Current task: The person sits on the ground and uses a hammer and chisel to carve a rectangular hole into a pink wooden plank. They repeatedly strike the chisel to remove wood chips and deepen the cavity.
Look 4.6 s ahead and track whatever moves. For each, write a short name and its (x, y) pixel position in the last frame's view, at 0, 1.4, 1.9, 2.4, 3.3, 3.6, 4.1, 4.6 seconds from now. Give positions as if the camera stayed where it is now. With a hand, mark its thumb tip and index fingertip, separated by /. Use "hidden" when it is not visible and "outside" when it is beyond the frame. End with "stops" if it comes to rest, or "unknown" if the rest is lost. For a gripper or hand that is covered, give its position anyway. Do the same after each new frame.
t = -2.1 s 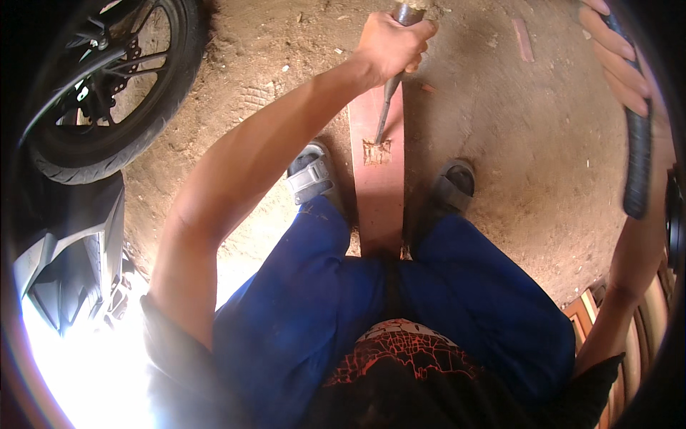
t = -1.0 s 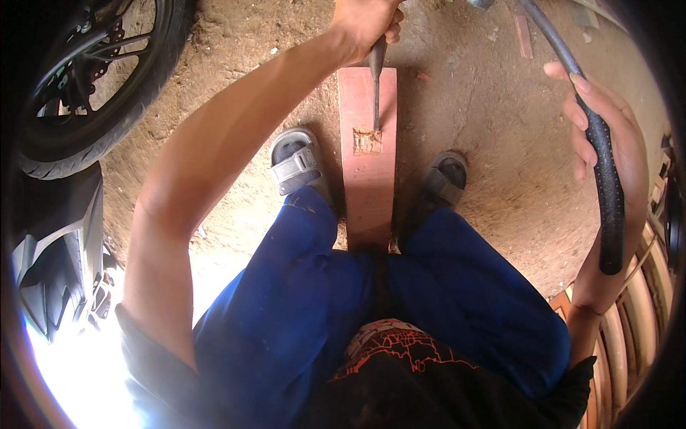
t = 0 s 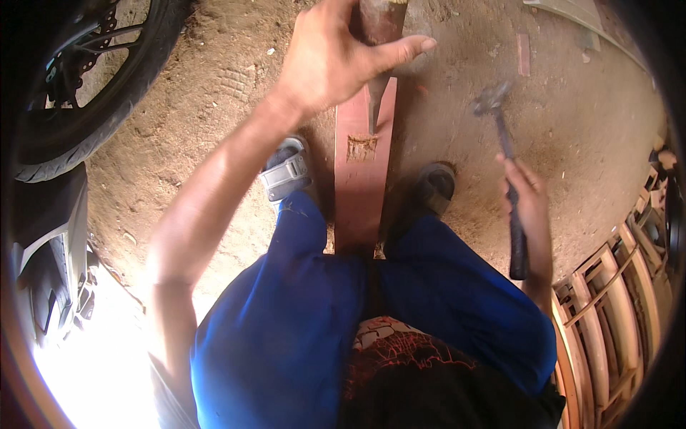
chisel with wooden handle: (379, 64) (429, 61) (404, 59) (420, 40) (411, 52) (399, 65) (405, 66) (398, 55)
ball-peen hammer with black grip: (510, 172) (534, 168) hidden hidden (605, 100) (592, 130) (613, 124) (596, 76)
left hand: (425, 38)/outside (442, 61)/(430, 19) (445, 36)/(425, 33) (455, 29)/(432, 32) (449, 32)/(435, 33) (446, 51)/(424, 44) (447, 46)/(426, 49) (434, 34)/(413, 42)
right hand: (507, 165)/(498, 160) (530, 174)/(520, 154) unknown

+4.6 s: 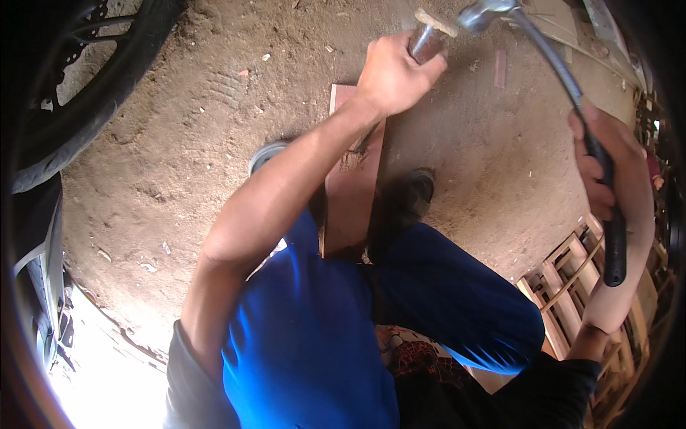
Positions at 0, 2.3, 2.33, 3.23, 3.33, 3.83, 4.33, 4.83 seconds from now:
chisel with wooden handle: (407, 70) (388, 77) (388, 77) (403, 79) (406, 73) (397, 73) (403, 74) (422, 76)
ball-peen hammer with black grip: (583, 109) (522, 189) (523, 188) (595, 157) (585, 157) (576, 157) (585, 150) (647, 137)
left hand: (444, 56)/(421, 60) (431, 43)/(412, 58) (429, 43)/(411, 59) (443, 69)/(428, 71) (445, 65)/(429, 66) (438, 61)/(419, 66) (441, 67)/(423, 63) (452, 74)/(434, 72)
right hand: (584, 102)/(575, 130) (526, 186)/(518, 207) (528, 186)/(519, 207) (610, 179)/(582, 199) (597, 177)/(567, 199) (583, 177)/(558, 188) (596, 172)/(567, 191) (657, 164)/(627, 183)

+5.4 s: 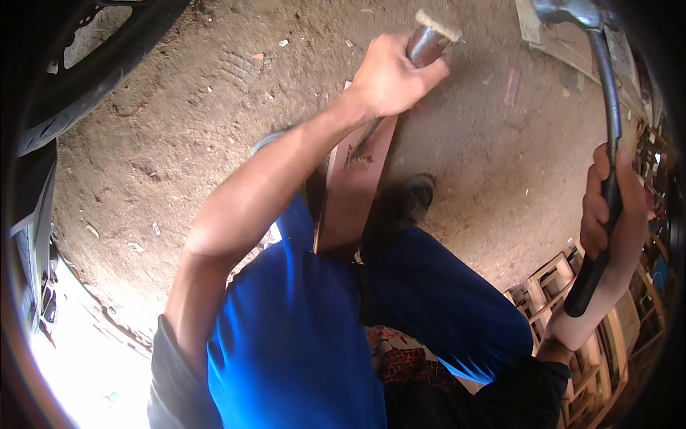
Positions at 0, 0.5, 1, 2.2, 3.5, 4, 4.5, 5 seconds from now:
chisel with wooden handle: (407, 73) (424, 84) (431, 92) (423, 83) (420, 90) (425, 93) (420, 89) (416, 93)
ball-peen hammer with black grip: (614, 145) (583, 176) (611, 183) (598, 168) (615, 169) (577, 178) (565, 167) (594, 175)
left hand: (443, 68)/(425, 71) (460, 76)/(443, 69) (466, 91)/(455, 74) (459, 78)/(442, 75) (456, 86)/(440, 79) (460, 91)/(445, 82) (458, 85)/(440, 78) (451, 87)/(437, 84)
right hand: (617, 145)/(592, 160) (595, 192)/(572, 209) (625, 207)/(602, 228) (606, 178)/(584, 194) (612, 165)/(590, 184) (590, 188)/(569, 200) (595, 181)/(576, 206) (599, 179)/(574, 194)

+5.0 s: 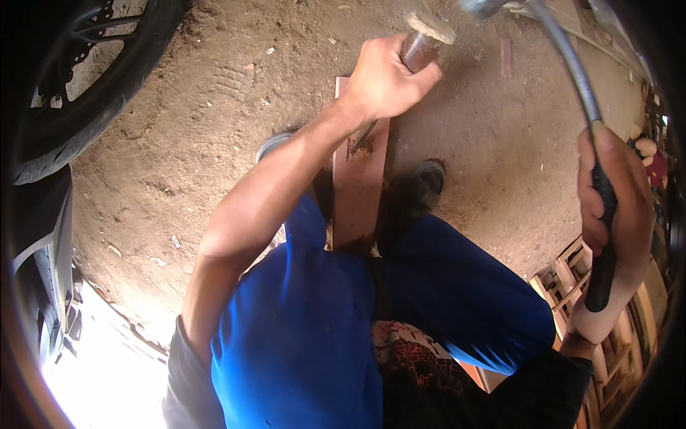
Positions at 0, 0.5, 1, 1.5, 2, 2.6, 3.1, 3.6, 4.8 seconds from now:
chisel with wooden handle: (401, 75) (386, 63) (377, 77) (384, 81) (394, 80) (413, 79) (404, 78) (404, 78) (382, 81)
ball-peen hammer with black grip: (594, 123) (543, 176) (540, 183) (539, 183) (610, 184) (650, 167) (546, 119) (535, 124) (555, 135)
left hand: (434, 64)/(421, 63) (421, 33)/(408, 53) (410, 36)/(397, 53) (420, 48)/(407, 62) (433, 71)/(425, 65) (445, 78)/(444, 61) (448, 69)/(427, 60) (445, 67)/(433, 61) (414, 50)/(396, 59)
right hand: (599, 126)/(578, 149) (552, 184)/(539, 205) (549, 185)/(528, 187) (541, 189)/(524, 196) (614, 189)/(586, 197) (636, 161)/(606, 183) (574, 107)/(552, 139) (538, 98)/(517, 130) (553, 101)/(537, 129)

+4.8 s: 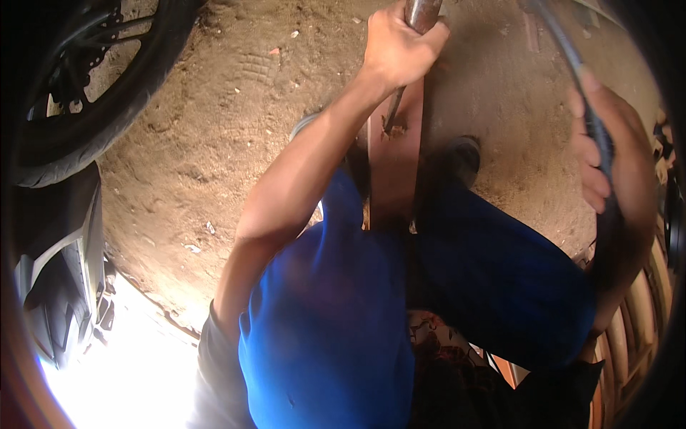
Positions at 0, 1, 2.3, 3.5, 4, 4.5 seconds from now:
chisel with wooden handle: (411, 51) (399, 58) (344, 173) (348, 64) (389, 47) (407, 39)
ball-peen hammer with black grip: (590, 102) (614, 100) (502, 143) (505, 144) (502, 147) (531, 125)
left hand: (439, 19)/(423, 29) (425, 15)/(417, 32) (354, 177)/(380, 134) (377, 62)/(390, 33) (411, 17)/(410, 5) (433, 20)/(435, 17)
right hand: (585, 66)/(572, 96) (607, 67)/(592, 86) (492, 142)/(498, 162) (491, 143)/(502, 161) (489, 149)/(502, 163) (535, 124)/(531, 146)

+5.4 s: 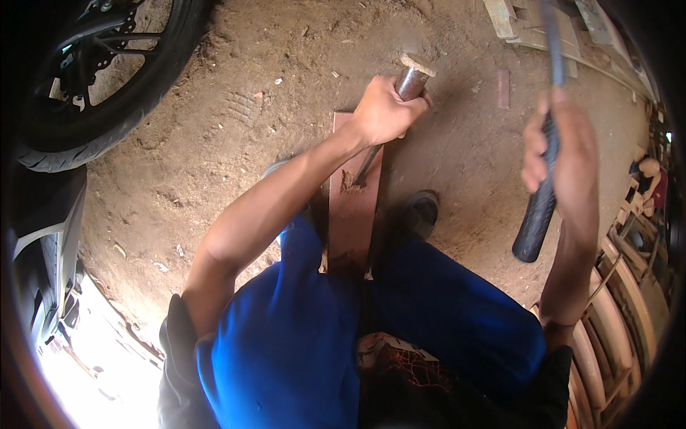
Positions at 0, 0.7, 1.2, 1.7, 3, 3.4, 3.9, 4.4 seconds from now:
chisel with wooden handle: (394, 109) (398, 118) (378, 106) (380, 105) (385, 111) (388, 114) (370, 109) (313, 203)
ball-peen hammer with black grip: (555, 102) (537, 140) (549, 136) (543, 142) (605, 135) (553, 125) (527, 145) (458, 217)
left hand: (424, 105)/(423, 106) (422, 107)/(422, 109) (410, 94)/(413, 94) (414, 93)/(415, 93) (409, 100)/(410, 100) (410, 102)/(408, 103) (400, 95)/(399, 94) (330, 212)/(357, 175)
right hand: (552, 98)/(533, 119) (538, 136)/(527, 164) (558, 138)/(541, 161) (555, 151)/(533, 173) (610, 141)/(586, 166) (558, 111)/(544, 144) (527, 139)/(519, 169) (457, 215)/(459, 226)

